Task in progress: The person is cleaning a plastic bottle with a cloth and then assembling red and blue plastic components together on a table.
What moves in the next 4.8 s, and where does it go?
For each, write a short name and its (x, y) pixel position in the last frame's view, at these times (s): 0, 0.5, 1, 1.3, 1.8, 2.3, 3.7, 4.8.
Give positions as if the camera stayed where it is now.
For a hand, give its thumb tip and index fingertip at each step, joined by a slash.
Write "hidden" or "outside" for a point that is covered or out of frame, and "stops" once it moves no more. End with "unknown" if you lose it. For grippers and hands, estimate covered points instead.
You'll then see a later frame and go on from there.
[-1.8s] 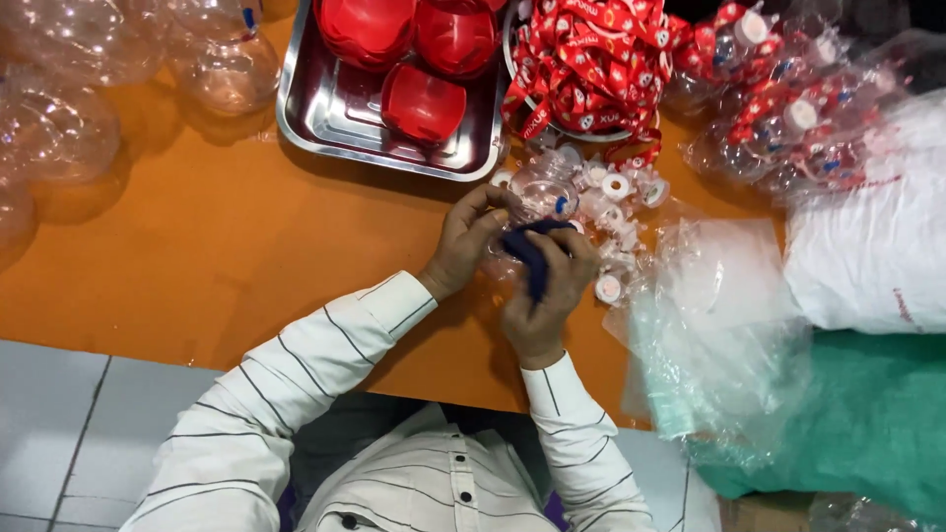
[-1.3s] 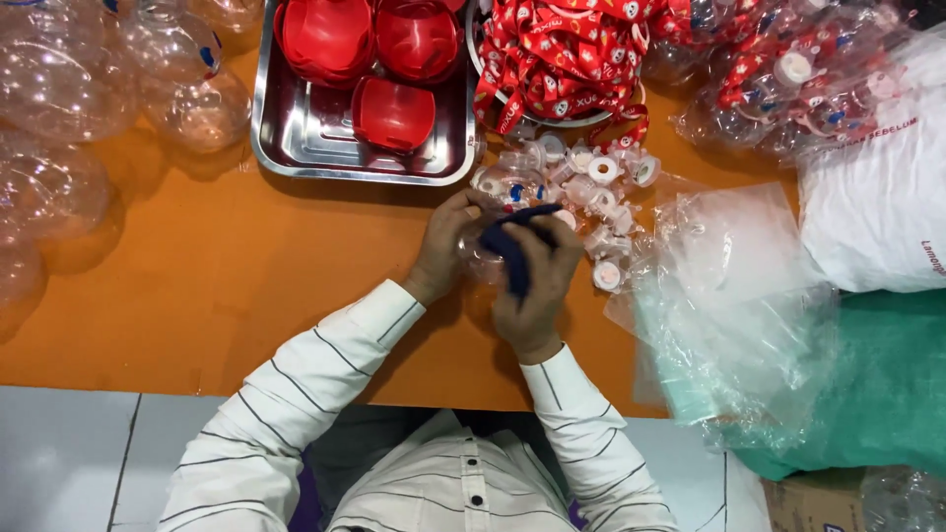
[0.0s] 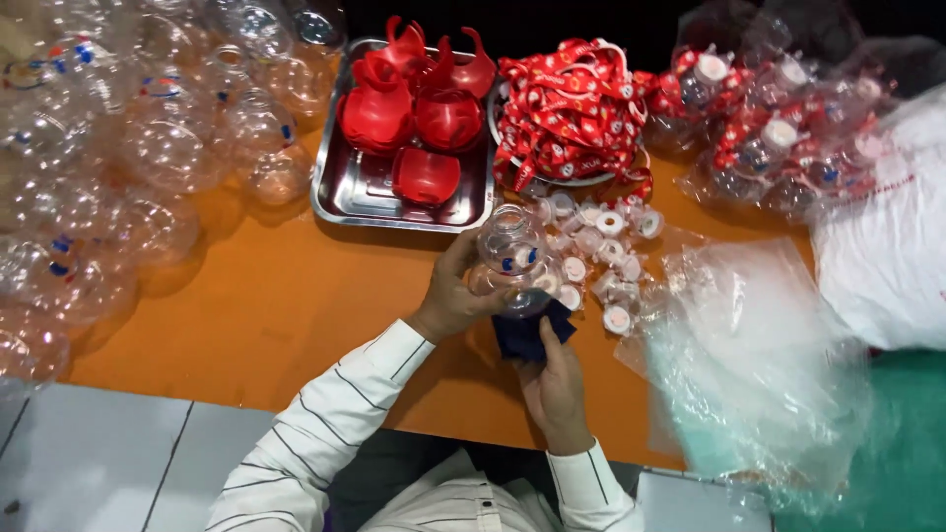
clear plastic bottle with blue eyes: (514, 260) (471, 304) (460, 294) stops
dark blue cloth: (529, 331) (535, 351) (527, 361) (511, 349) (486, 340) (576, 324) (536, 402) (508, 368)
red plastic cape-shaped piece: (426, 176) (426, 176) (426, 176) (426, 176) (424, 175) (482, 205) (509, 349) (503, 368)
left hand: (521, 292)/(502, 234) (470, 328)/(466, 264) (424, 293)/(432, 249) (432, 207)/(430, 177) (415, 168)/(424, 165) (423, 222)/(433, 208) (513, 341)/(532, 318) (494, 324)/(531, 324)
right hand: (549, 320)/(526, 306) (537, 346)/(530, 332) (531, 357)/(523, 344) (512, 339)/(503, 330) (496, 327)/(486, 315) (598, 334)/(590, 321) (529, 397)/(516, 391) (501, 360)/(502, 360)

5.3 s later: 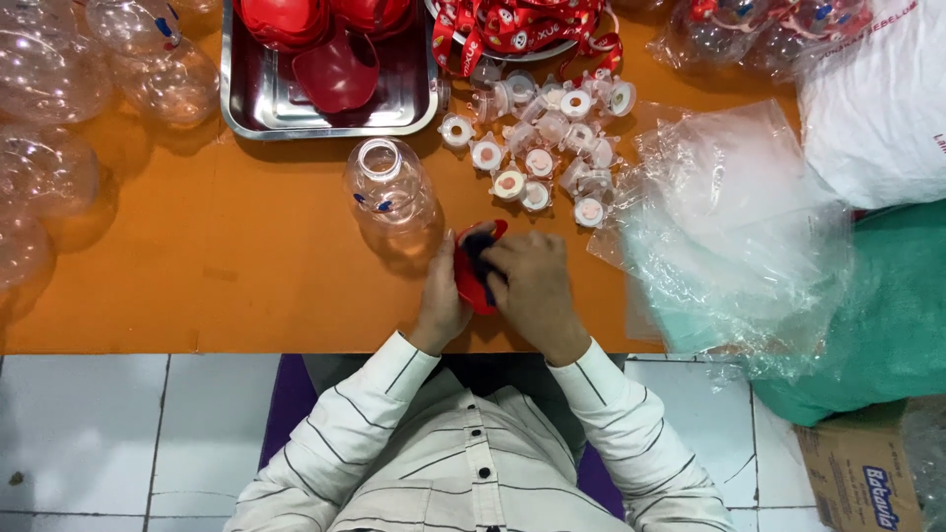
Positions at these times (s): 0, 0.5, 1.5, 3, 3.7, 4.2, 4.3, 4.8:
dark blue cloth: (479, 257) (483, 254) (505, 273) (474, 282) (480, 265) (467, 266) (474, 271) (496, 242)
red plastic cape-shaped piece: (475, 272) (483, 270) (477, 270) (480, 265) (477, 265) (488, 259) (490, 261) (475, 278)
right hand: (488, 273)/(481, 261) (493, 271)/(485, 257) (501, 320)/(481, 268) (465, 345)/(449, 283) (437, 326)/(473, 267) (431, 349)/(450, 282) (437, 341)/(460, 281) (436, 325)/(486, 233)

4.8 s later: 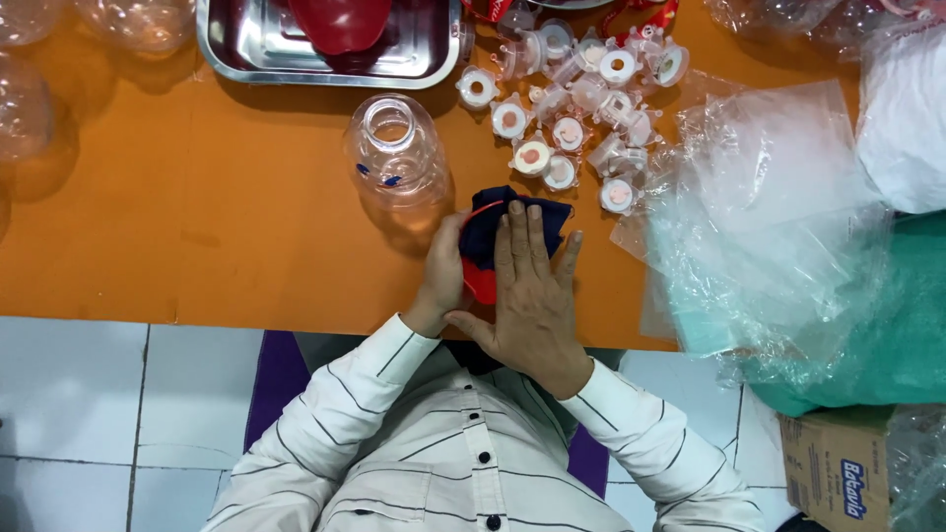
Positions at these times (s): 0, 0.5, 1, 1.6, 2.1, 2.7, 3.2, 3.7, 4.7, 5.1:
dark blue cloth: (511, 228) (466, 246) (506, 255) (556, 264) (501, 253) (525, 231) (540, 224) (521, 249) (541, 224) (557, 234)
red plastic cape-shaped piece: (483, 263) (507, 254) (493, 258) (496, 251) (519, 219) (500, 245) (512, 250) (543, 234) (535, 269) (527, 260)
left hand: (466, 211)/(490, 218) (461, 213)/(508, 212) (467, 216)/(499, 214) (473, 218)/(494, 220) (473, 216)/(499, 224) (488, 222)/(504, 251) (524, 291)/(526, 270) (527, 300)/(531, 294) (544, 296)/(532, 313) (533, 288)/(529, 300)
right hand: (439, 314)/(501, 216) (440, 346)/(452, 248) (451, 331)/(495, 256) (520, 283)/(524, 287) (476, 293)/(484, 239) (503, 281)/(530, 207) (550, 263)/(545, 212) (508, 270)/(491, 235) (569, 237)/(545, 205) (565, 280)/(570, 233)

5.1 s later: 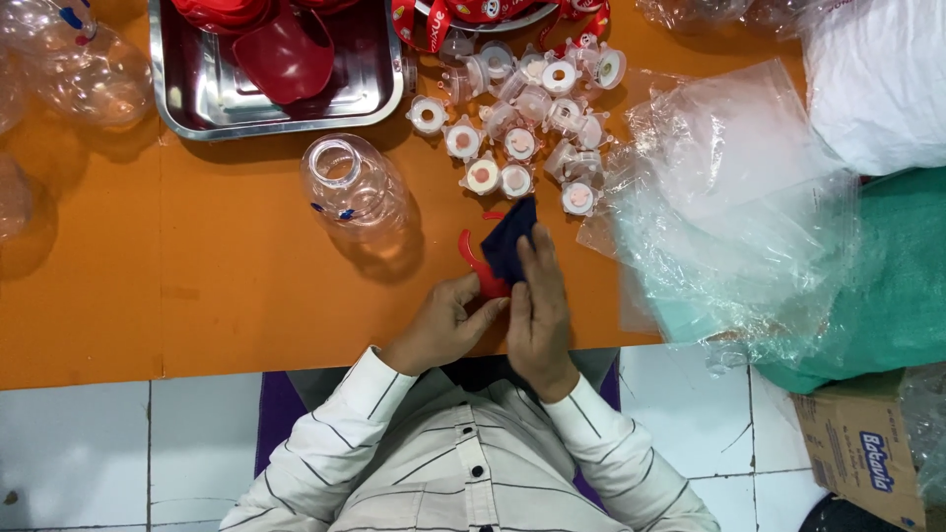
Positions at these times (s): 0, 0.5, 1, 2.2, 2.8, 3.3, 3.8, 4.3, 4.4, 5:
dark blue cloth: (508, 241) (492, 266) (503, 241) (517, 237) (493, 271) (580, 274) (500, 244) (495, 254) (509, 232) (505, 260)
red plastic cape-shaped piece: (489, 270) (495, 240) (487, 270) (501, 272) (522, 254) (498, 261) (478, 258) (472, 252) (485, 257) (476, 246)
left hand: (499, 296)/(496, 309) (488, 301)/(483, 323) (512, 298)/(493, 321) (516, 296)/(494, 321) (511, 300)/(486, 326) (513, 287)/(487, 316) (493, 289)/(477, 315) (482, 297)/(478, 310) (490, 293)/(472, 314) (484, 284)/(469, 306)
right hand: (523, 284)/(521, 238) (502, 301)/(497, 258) (519, 257)/(504, 233) (517, 243)/(508, 237) (474, 294)/(479, 263) (619, 304)/(623, 271) (488, 286)/(503, 224) (467, 317)/(500, 249) (497, 284)/(526, 218) (500, 289)/(523, 235)

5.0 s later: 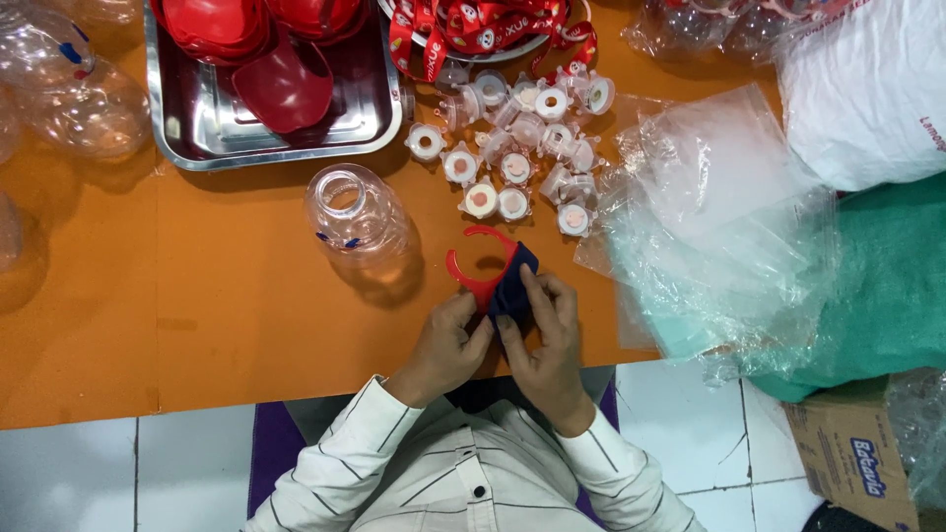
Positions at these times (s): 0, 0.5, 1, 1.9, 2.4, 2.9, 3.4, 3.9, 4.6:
dark blue cloth: (511, 288) (517, 288) (560, 272) (487, 273) (524, 290) (480, 266) (558, 312) (532, 392) (495, 328)
red plastic cape-shaped piece: (482, 275) (483, 273) (497, 278) (492, 279) (489, 279) (447, 270) (505, 304) (520, 371) (475, 328)
left hand: (490, 312)/(477, 334) (495, 305)/(495, 324) (502, 313)/(496, 331) (493, 333)/(492, 337) (507, 311)/(499, 332) (462, 317)/(472, 318) (459, 303)/(482, 288) (500, 369)/(518, 319) (437, 304)/(495, 294)
right hand: (507, 317)/(529, 264) (528, 301)/(534, 261) (575, 274)/(609, 227) (481, 280)/(482, 285) (527, 305)/(540, 286) (480, 329)/(476, 281) (565, 302)/(539, 335) (497, 371)/(494, 392) (478, 357)/(474, 343)

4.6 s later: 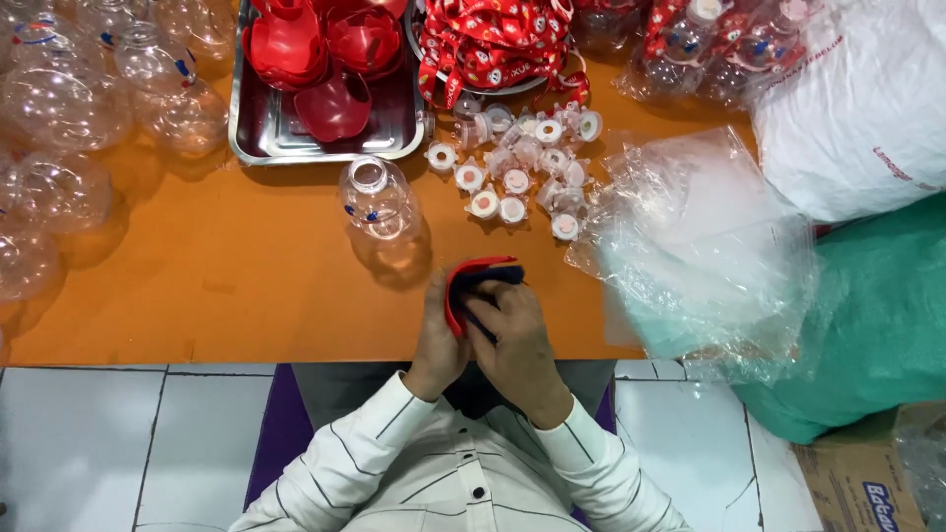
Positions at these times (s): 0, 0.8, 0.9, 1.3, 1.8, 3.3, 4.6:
dark blue cloth: (479, 288) (464, 246) (463, 253) (474, 241) (469, 248) (500, 255) (479, 255)
red plastic cape-shaped piece: (464, 294) (461, 244) (462, 242) (466, 267) (465, 256) (455, 263) (450, 260)
left hand: (433, 269)/(483, 267) (432, 228)/(474, 228) (436, 227)/(478, 229) (440, 246)/(473, 247) (437, 236)/(478, 236) (439, 232)/(481, 233) (428, 238)/(471, 235)
right hand: (463, 314)/(460, 300) (457, 264)/(447, 248) (457, 262)/(449, 249) (471, 223)/(476, 226) (468, 265)/(464, 250) (522, 269)/(526, 229) (514, 252)/(516, 240)

